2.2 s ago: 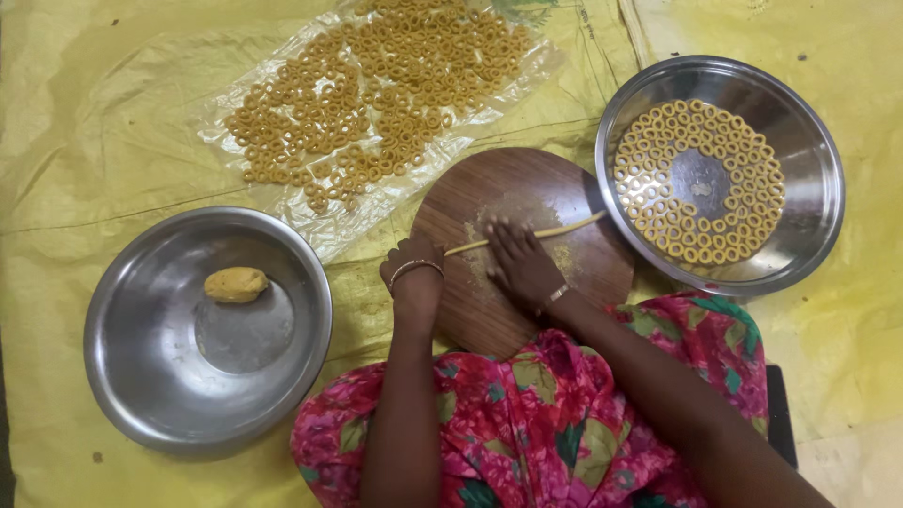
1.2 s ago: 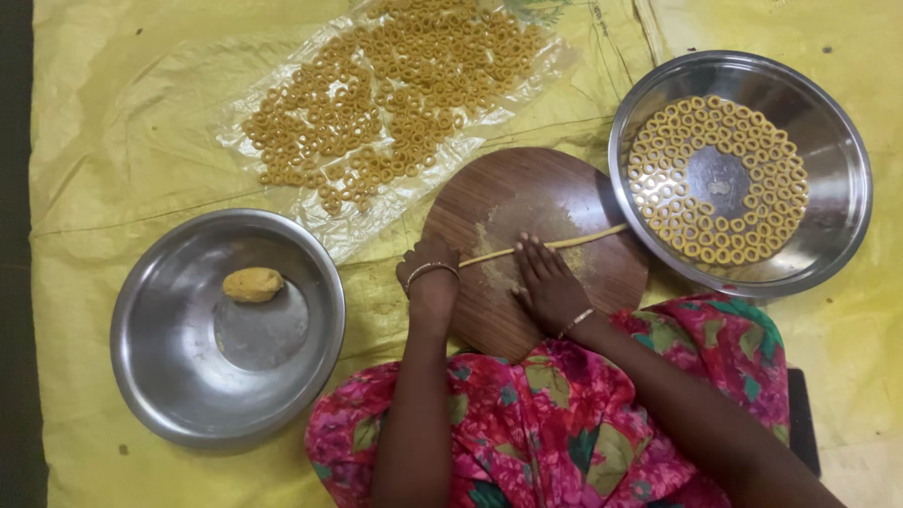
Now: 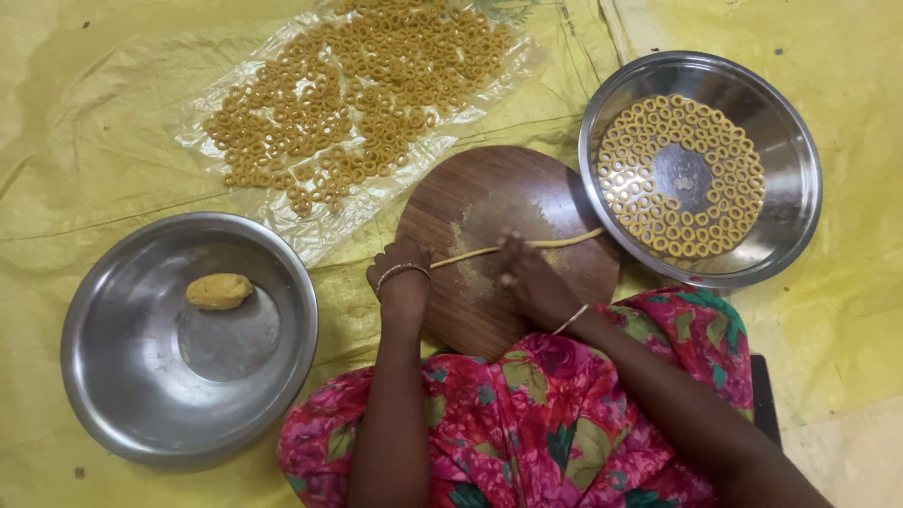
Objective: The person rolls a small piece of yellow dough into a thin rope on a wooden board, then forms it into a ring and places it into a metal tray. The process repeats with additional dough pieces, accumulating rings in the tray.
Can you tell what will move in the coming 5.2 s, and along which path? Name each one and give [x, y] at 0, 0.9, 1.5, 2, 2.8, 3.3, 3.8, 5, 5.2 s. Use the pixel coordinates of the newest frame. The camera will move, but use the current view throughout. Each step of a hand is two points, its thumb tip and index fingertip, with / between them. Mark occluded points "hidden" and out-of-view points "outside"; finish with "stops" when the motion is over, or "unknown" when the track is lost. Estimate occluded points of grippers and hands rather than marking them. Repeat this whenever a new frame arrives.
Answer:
yellow dough rope: [516, 246] [520, 240] [519, 239] [520, 241] [535, 248] [537, 253] [485, 207] [493, 208] [495, 209]
left hand: [432, 251]/[410, 256] [434, 252]/[416, 261] [432, 251]/[410, 255] [432, 254]/[413, 261] [446, 264]/[453, 242] [464, 241]/[460, 228] [431, 239]/[431, 230] [448, 235]/[448, 231] [451, 238]/[450, 234]
right hand: [505, 278]/[506, 240] [493, 271]/[503, 228] [500, 267]/[517, 224] [504, 278]/[523, 235] [546, 261]/[543, 245] [543, 257]/[546, 247] [496, 196]/[487, 182] [473, 251]/[475, 238] [474, 249]/[478, 237]

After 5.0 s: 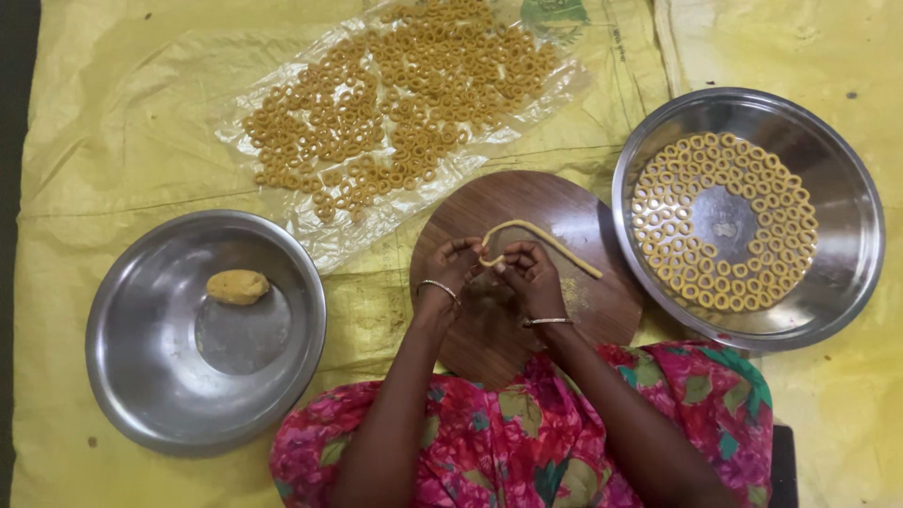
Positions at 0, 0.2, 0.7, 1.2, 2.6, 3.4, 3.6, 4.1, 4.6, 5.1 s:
yellow dough rope: [526, 224] [528, 226] [532, 227] [535, 227] [533, 225] [545, 232] [545, 231] stops
left hand: [477, 247]/[478, 242] [480, 250]/[480, 246] [483, 252]/[485, 252] [491, 262]/[489, 259] [482, 250]/[480, 249] [483, 258]/[479, 241] [480, 256]/[481, 245] [482, 258]/[481, 246] [481, 259]/[477, 245] [448, 254]/[455, 240]
right hand: [500, 266]/[504, 252] [502, 264]/[507, 253] [502, 263]/[497, 255] [513, 255]/[504, 243] [499, 259]/[497, 250] [509, 256]/[503, 248] [507, 255]/[503, 247] [509, 255]/[503, 247] [505, 255]/[501, 247] [477, 295]/[471, 276]

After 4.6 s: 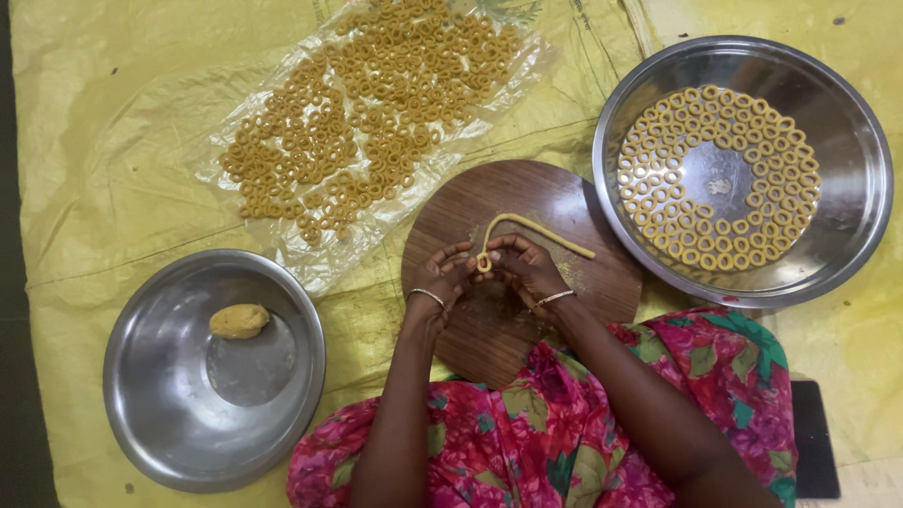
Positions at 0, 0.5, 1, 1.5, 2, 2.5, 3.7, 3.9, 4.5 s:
small dough ring: [484, 262] [470, 260] [457, 258] hidden hidden hidden hidden hidden [464, 249]
left hand: [473, 261]/[469, 247] [439, 262]/[442, 247] [450, 256]/[455, 251] [476, 258]/[479, 256] [479, 252]/[482, 247] [478, 254]/[483, 248] [488, 263]/[485, 255] [488, 263]/[482, 256] [465, 244]/[462, 241]
right hand: [495, 255]/[491, 246] [475, 299]/[465, 280] [496, 259]/[497, 246] [489, 290]/[490, 282] [496, 258]/[495, 254] [496, 263]/[493, 255] stops

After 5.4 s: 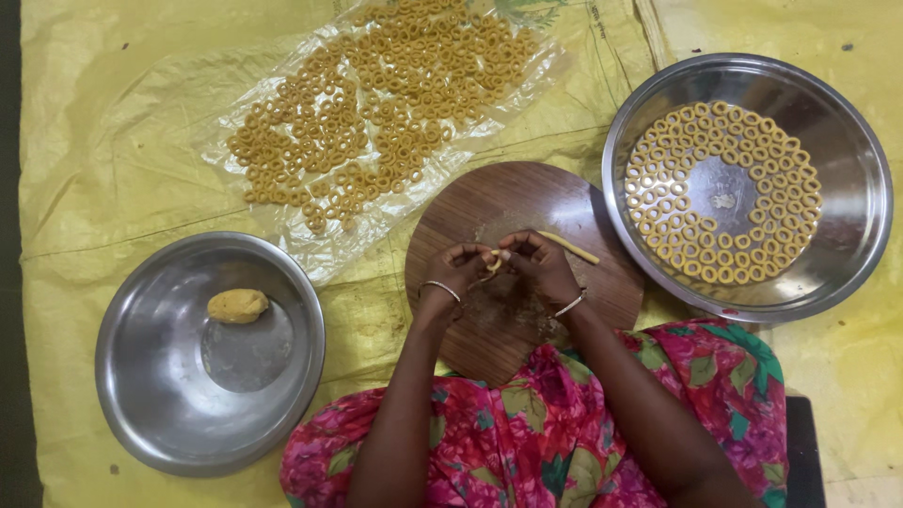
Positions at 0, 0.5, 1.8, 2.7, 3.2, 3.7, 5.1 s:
yellow dough rope: [550, 237] [550, 238] [532, 244] [537, 238] stops
small dough ring: [494, 261] [494, 264] [455, 264] stops
left hand: [488, 254]/[490, 250] [486, 256]/[486, 242] [456, 244]/[448, 236] [643, 374]/[647, 355] [621, 407]/[628, 381] [557, 410]/[568, 388] [487, 278]/[485, 276]
right hand: [506, 256]/[503, 245] [508, 256]/[503, 246] [516, 245]/[511, 237] [528, 262]/[521, 255] [519, 270]/[511, 266] [514, 278]/[507, 273] [777, 463]/[849, 447]

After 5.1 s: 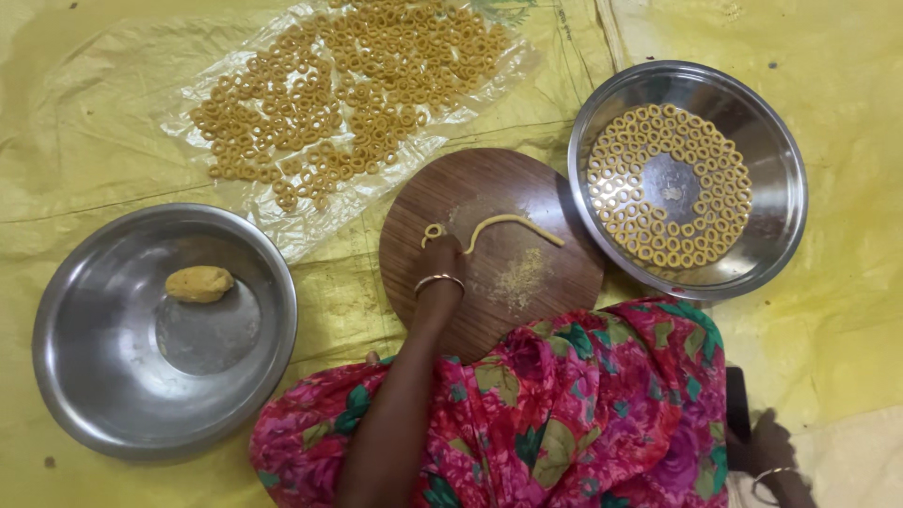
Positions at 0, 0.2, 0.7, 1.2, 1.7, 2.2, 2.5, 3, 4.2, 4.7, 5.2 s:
yellow dough rope: [508, 217] [508, 217] [508, 217] [515, 213] [509, 216] [510, 218] [508, 219] [511, 227] [508, 237] [494, 231] [489, 228]
left hand: [458, 257]/[457, 255] [462, 246]/[458, 238] [467, 246]/[468, 237] [468, 246]/[478, 240] [464, 247]/[465, 241] [468, 246]/[466, 242] [469, 245]/[468, 239] [457, 256]/[463, 240] [430, 247]/[432, 255] [411, 248]/[405, 242] [405, 246]/[402, 244]
right hand: [709, 421]/[764, 404] [710, 431]/[751, 396] [713, 415]/[751, 386] [494, 270]/[490, 242] [489, 244]/[492, 236] [493, 258]/[489, 253] [498, 253]/[492, 247] [539, 243]/[534, 223] [519, 255]/[511, 226] [450, 279]/[449, 236] [451, 267]/[451, 227]

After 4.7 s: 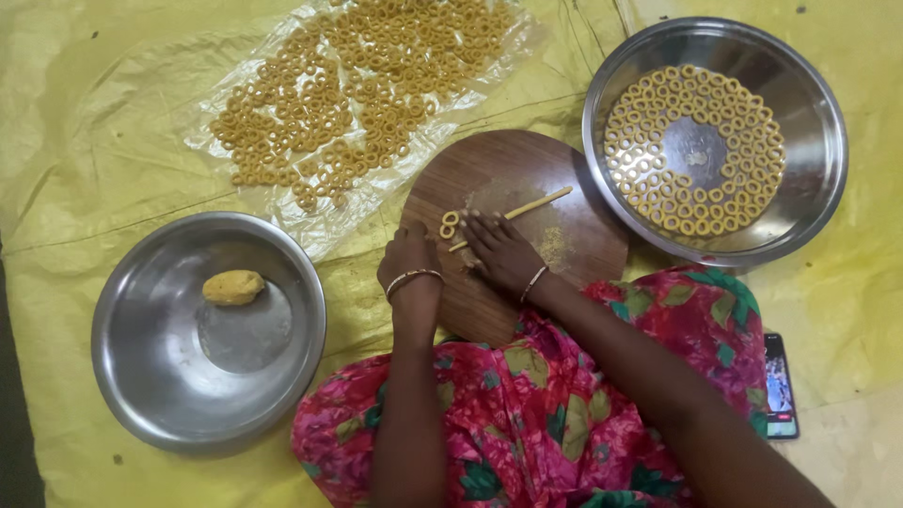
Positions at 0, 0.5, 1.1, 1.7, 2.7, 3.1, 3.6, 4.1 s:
right hand: [471, 268]/[466, 225] [471, 256]/[466, 216] [475, 257]/[474, 215] [469, 276]/[460, 240] [476, 254]/[472, 215] [481, 251]/[481, 209] [488, 240]/[493, 199] [491, 236]/[495, 194]

